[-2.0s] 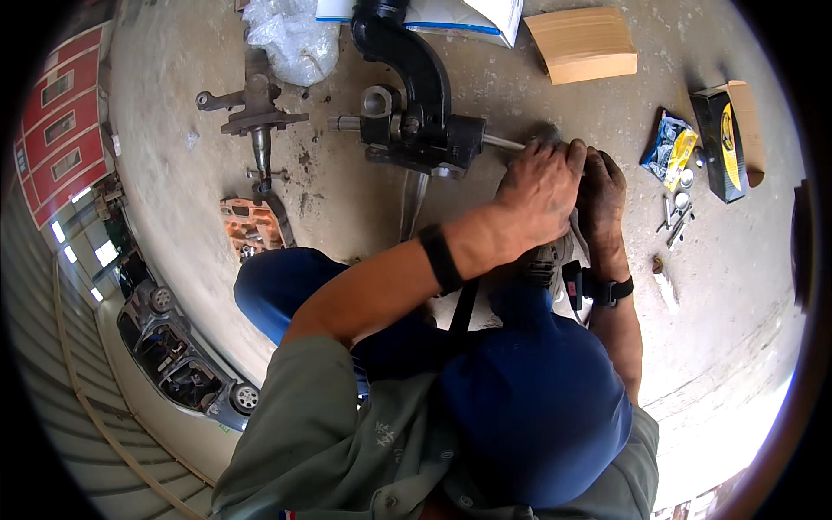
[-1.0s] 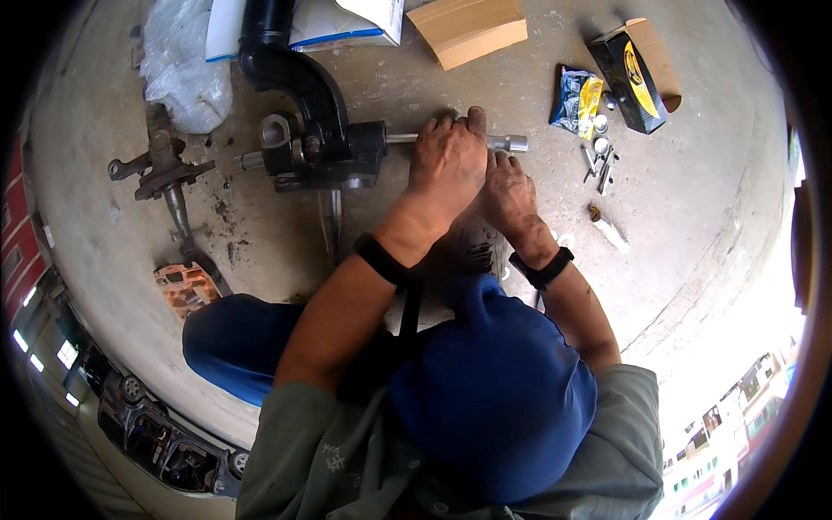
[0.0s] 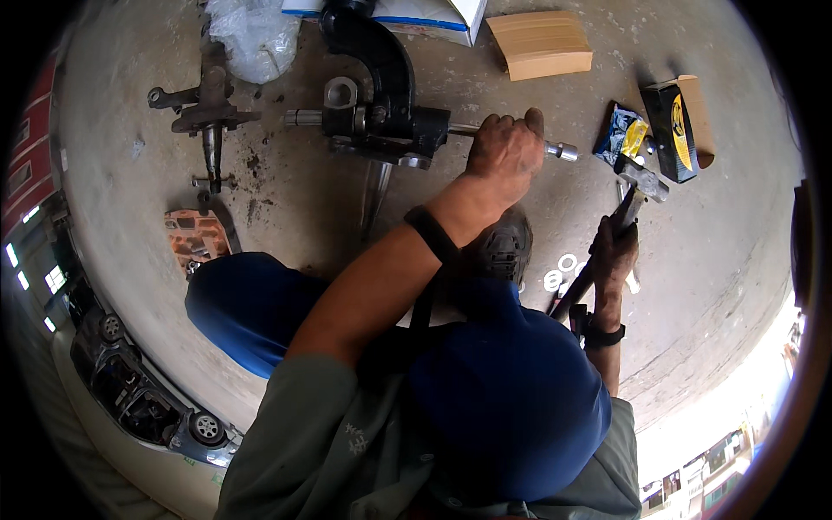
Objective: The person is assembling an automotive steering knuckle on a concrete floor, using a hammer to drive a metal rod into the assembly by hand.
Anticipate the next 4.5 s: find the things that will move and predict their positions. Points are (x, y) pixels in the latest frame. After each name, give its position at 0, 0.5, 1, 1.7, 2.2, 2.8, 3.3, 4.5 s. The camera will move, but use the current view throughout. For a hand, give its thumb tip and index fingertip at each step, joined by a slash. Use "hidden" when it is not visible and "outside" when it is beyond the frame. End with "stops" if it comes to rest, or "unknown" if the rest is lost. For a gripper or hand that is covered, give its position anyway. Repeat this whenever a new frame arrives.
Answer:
wooden-handled sledge hammer: (624, 218) (590, 207) (586, 202) (579, 201) (611, 227) (591, 228) stops
long steel socket extension bar: (512, 138) (507, 139) (503, 137) (497, 135) (527, 156) (523, 180) (564, 185) (564, 185)
thick steel kingpin: (306, 117) (306, 117) (306, 117) (306, 117) (306, 117) (302, 119) (287, 120) (494, 155)
black axle with steering knuckle: (390, 104) (390, 104) (390, 104) (390, 104) (390, 104) (390, 104) (390, 104) (373, 112)
left hand: (520, 143)/(524, 119) (516, 142)/(518, 115) (509, 139)/(513, 118) (505, 136)/(503, 116) (569, 179)/(568, 159) (298, 124)/(302, 82) (279, 129)/(284, 111) (333, 98)/(317, 73)
right hand: (603, 216)/(607, 225) (570, 212)/(584, 219) (568, 211)/(576, 218) (561, 207)/(569, 215) (595, 228)/(598, 236) (571, 197)/(580, 181) (546, 198)/(547, 186) (514, 175)/(512, 162)

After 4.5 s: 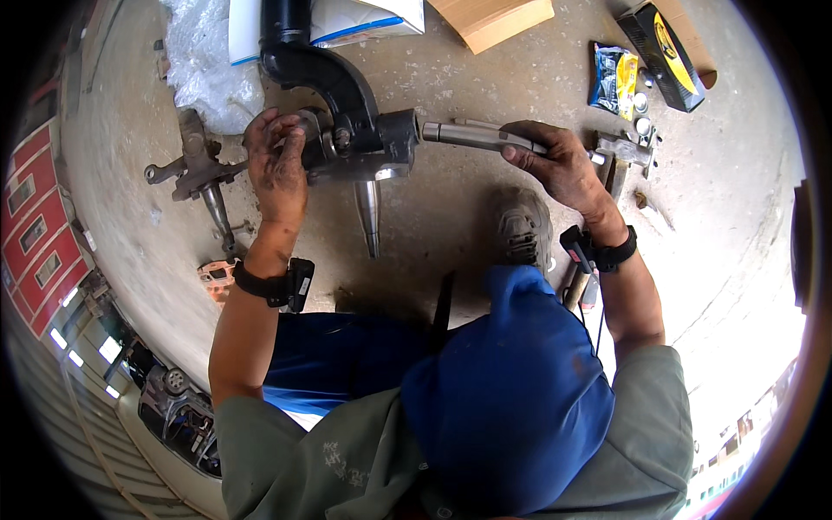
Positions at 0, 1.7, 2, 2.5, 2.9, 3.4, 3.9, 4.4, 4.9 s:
thick steel kingpin: (484, 136) (458, 134) (454, 130) (457, 127) (451, 128) (448, 124) (455, 120) stops
black axle with steering knuckle: (354, 127) (352, 142) (353, 142) (353, 146) (357, 144) (359, 135) (353, 129) (346, 130) (356, 137)
left hand: (304, 129)/(283, 110) (302, 153)/(305, 139) (300, 150)/(301, 142) (303, 159)/(307, 144) (302, 153)/(302, 140) (301, 139)/(303, 132) (302, 134)/(307, 128) (300, 126)/(316, 119) (305, 134)/(320, 126)
right hand: (507, 153)/(505, 139) (461, 143)/(463, 135) (462, 147)/(464, 136) (470, 148)/(465, 117) (461, 146)/(466, 123) (458, 144)/(463, 123) (480, 133)/(493, 93) (594, 210)/(616, 203) (602, 213)/(609, 218)

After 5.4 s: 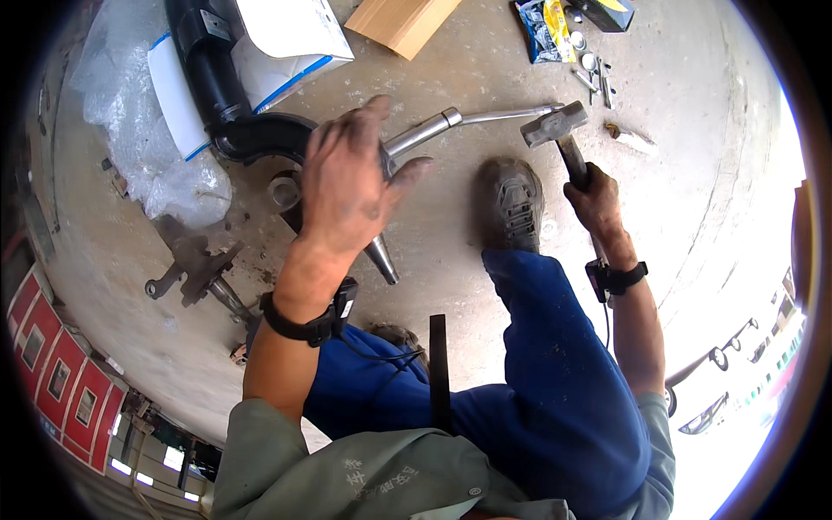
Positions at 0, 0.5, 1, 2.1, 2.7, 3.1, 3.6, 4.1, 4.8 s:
wooden-handled sledge hammer: (577, 172) (584, 212) (577, 210) (522, 157) (551, 140) (532, 144) (554, 133) (554, 130) (510, 155)
thick steel kingpin: (421, 133) (421, 131) (421, 125) (422, 127) (424, 126) (420, 128) (423, 125) (420, 128) (406, 141)
left hand: (413, 158)/(376, 107) (425, 148)/(409, 128) (426, 141)/(403, 134) (426, 142)/(404, 136) (426, 143)/(405, 135) (419, 144)/(402, 138) (419, 145)/(402, 139) (415, 145)/(401, 136) (274, 113)/(257, 90)
right hand: (572, 187)/(580, 183) (575, 222)/(583, 221) (566, 225)/(573, 223) (515, 173)/(528, 171) (533, 153)/(542, 158) (520, 159)/(532, 165) (534, 146)/(543, 154) (530, 145)/(541, 152) (508, 173)/(519, 169)

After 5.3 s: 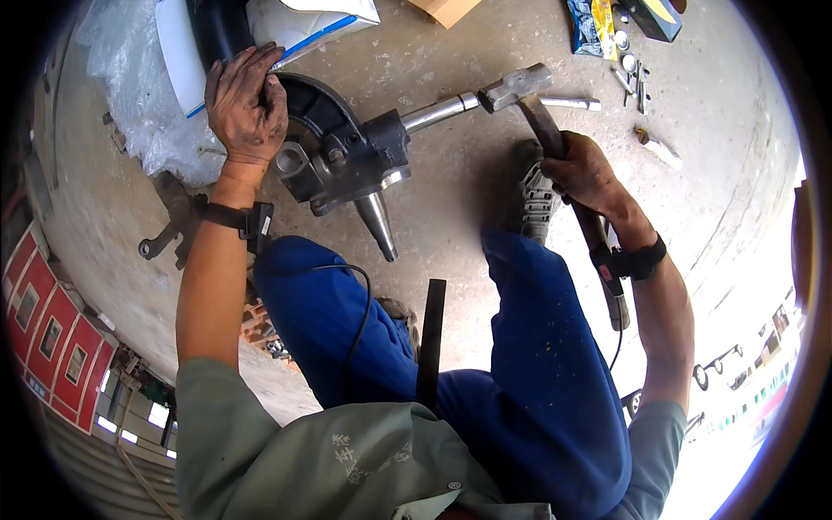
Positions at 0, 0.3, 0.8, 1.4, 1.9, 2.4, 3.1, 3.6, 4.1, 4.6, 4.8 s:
wooden-handled sledge hammer: (553, 143) (552, 137) (530, 149) (565, 146) (569, 136) (580, 134) (522, 155) (532, 157) (547, 152) (557, 141) (524, 154)
right hand: (544, 162)/(552, 161) (544, 153)/(553, 157) (530, 161)/(537, 160) (552, 158)/(560, 161) (552, 146)/(559, 155) (563, 146)/(571, 155) (521, 170)/(533, 167) (525, 178)/(533, 174) (537, 163)/(547, 165) (543, 156)/(553, 161) (526, 165)/(540, 168)

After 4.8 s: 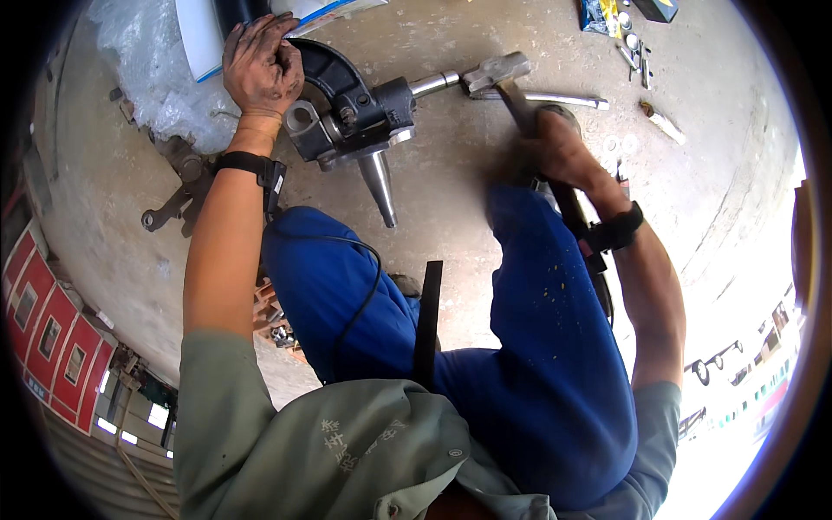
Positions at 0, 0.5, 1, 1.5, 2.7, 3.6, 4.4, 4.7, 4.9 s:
wooden-handled sledge hammer: (528, 123) (616, 105) (584, 101) (589, 97) (505, 134) (508, 135) (499, 137) (578, 107) (495, 140)
right hand: (531, 133)/(543, 137) (600, 116)/(608, 121) (567, 112)/(573, 119) (567, 112)/(575, 117) (496, 147)/(509, 157) (499, 148)/(510, 157) (505, 141)/(515, 145) (548, 115)/(552, 126) (487, 154)/(497, 159)

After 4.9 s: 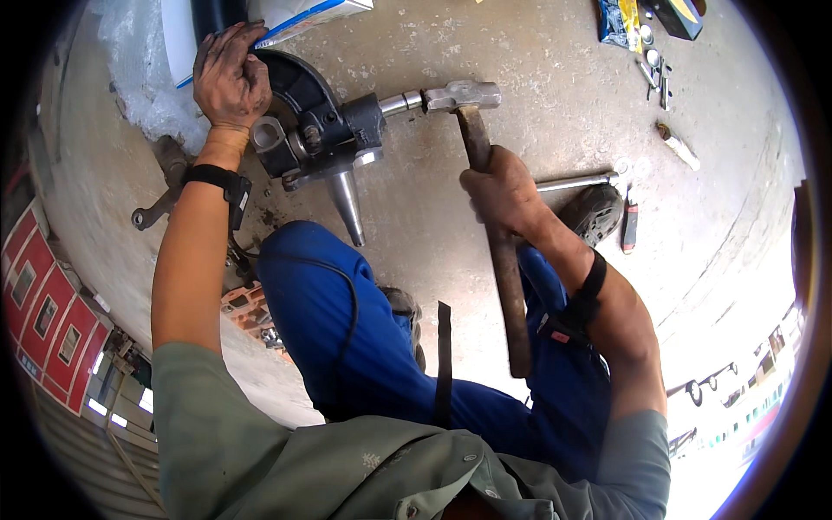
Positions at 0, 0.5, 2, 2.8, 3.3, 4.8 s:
wooden-handled sledge hammer: (481, 159) (494, 154) (552, 134) (508, 127) (509, 112) hidden
thick steel kingpin: (400, 103) (400, 103) (400, 103) (400, 103) (400, 103) (327, 127)
black axle with steering knuckle: (321, 116) (321, 116) (321, 116) (321, 116) (294, 125) (333, 117)
left hand: (249, 49)/(267, 23) (245, 49)/(263, 22) (245, 52)/(263, 24) (242, 55)/(258, 27) (248, 53)/(236, 28) (362, 229)/(378, 220)
right hand: (470, 173)/(482, 179) (483, 163)/(494, 169) (519, 139)/(522, 152) (493, 133)/(500, 145) (502, 78)/(517, 61) (258, 193)/(243, 127)

